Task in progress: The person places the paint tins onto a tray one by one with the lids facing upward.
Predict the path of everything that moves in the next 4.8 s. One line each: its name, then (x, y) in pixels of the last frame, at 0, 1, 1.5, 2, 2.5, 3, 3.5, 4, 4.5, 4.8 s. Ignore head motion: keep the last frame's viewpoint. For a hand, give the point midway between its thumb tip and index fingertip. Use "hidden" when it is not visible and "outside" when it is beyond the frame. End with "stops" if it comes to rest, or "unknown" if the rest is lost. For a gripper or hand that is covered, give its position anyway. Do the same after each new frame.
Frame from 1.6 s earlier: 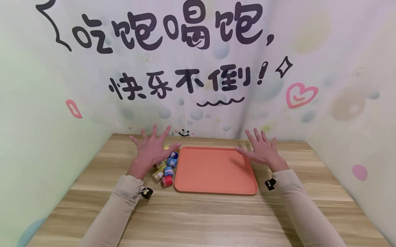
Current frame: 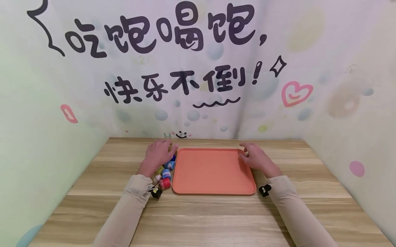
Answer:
ochre paint tin: hidden (172, 148) (174, 144) (179, 143) (182, 143) (188, 144) (194, 147) stops
left hand: (174, 145) (175, 150) (177, 144) (181, 143) (184, 144) (191, 146) (197, 148) stops

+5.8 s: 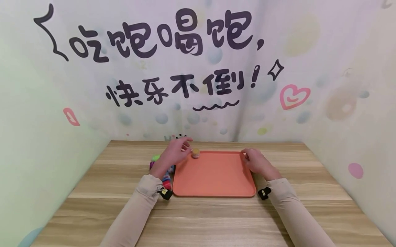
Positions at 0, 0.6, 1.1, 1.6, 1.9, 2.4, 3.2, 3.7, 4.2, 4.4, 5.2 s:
yellow paint tin: (164, 155) (164, 155) (164, 155) (164, 155) (165, 153) (167, 153) (167, 153) (166, 152) (172, 150) (176, 149) (188, 148)
left hand: (192, 144) (182, 147) (172, 148) (170, 152) (170, 152) (170, 152) (169, 152) (169, 151) (175, 148) (178, 148) (190, 148)

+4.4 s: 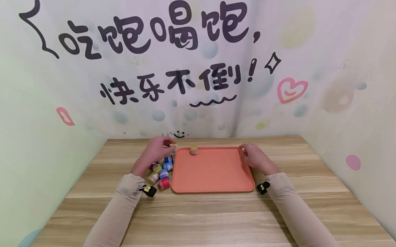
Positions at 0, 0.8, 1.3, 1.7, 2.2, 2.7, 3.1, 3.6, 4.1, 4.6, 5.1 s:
yellow paint tin: (173, 147) (185, 146) (191, 145) (195, 144) (200, 145) (203, 146) (202, 147) stops
left hand: (175, 145) (187, 145) (193, 144) (197, 143) (200, 144) (204, 145) (204, 147) (204, 148) (204, 147) (203, 147) (199, 143)

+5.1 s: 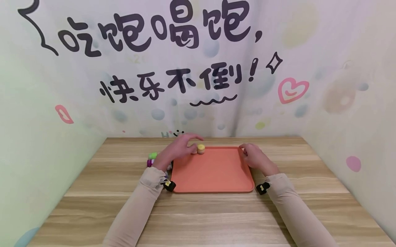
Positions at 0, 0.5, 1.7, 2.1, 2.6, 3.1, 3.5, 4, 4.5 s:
left hand: (199, 143) (197, 143) (171, 148) (169, 154) (168, 155) (169, 155) (170, 156) (171, 154) (174, 152)

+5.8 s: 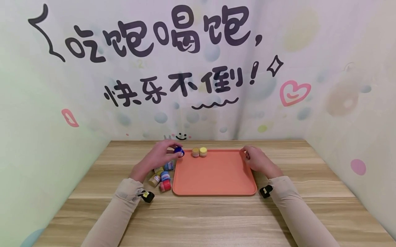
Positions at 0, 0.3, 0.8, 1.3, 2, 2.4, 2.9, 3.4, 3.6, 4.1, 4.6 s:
dark blue paint tin: (179, 152) (183, 151) (187, 150) (192, 147) (201, 146) (205, 146) (209, 146) (211, 147) (211, 147) (211, 149) (211, 151)
left hand: (182, 151) (186, 150) (190, 148) (194, 146) (203, 146) (207, 146) (211, 146) (214, 146) (213, 147) (214, 149) (213, 150)

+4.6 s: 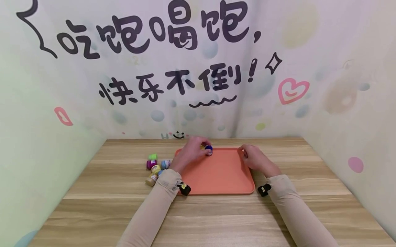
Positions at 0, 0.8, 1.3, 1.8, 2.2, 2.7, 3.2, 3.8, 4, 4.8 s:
left hand: (211, 149) (208, 145) (204, 142) (196, 143) (190, 144) (181, 150) (170, 155) (169, 161) stops

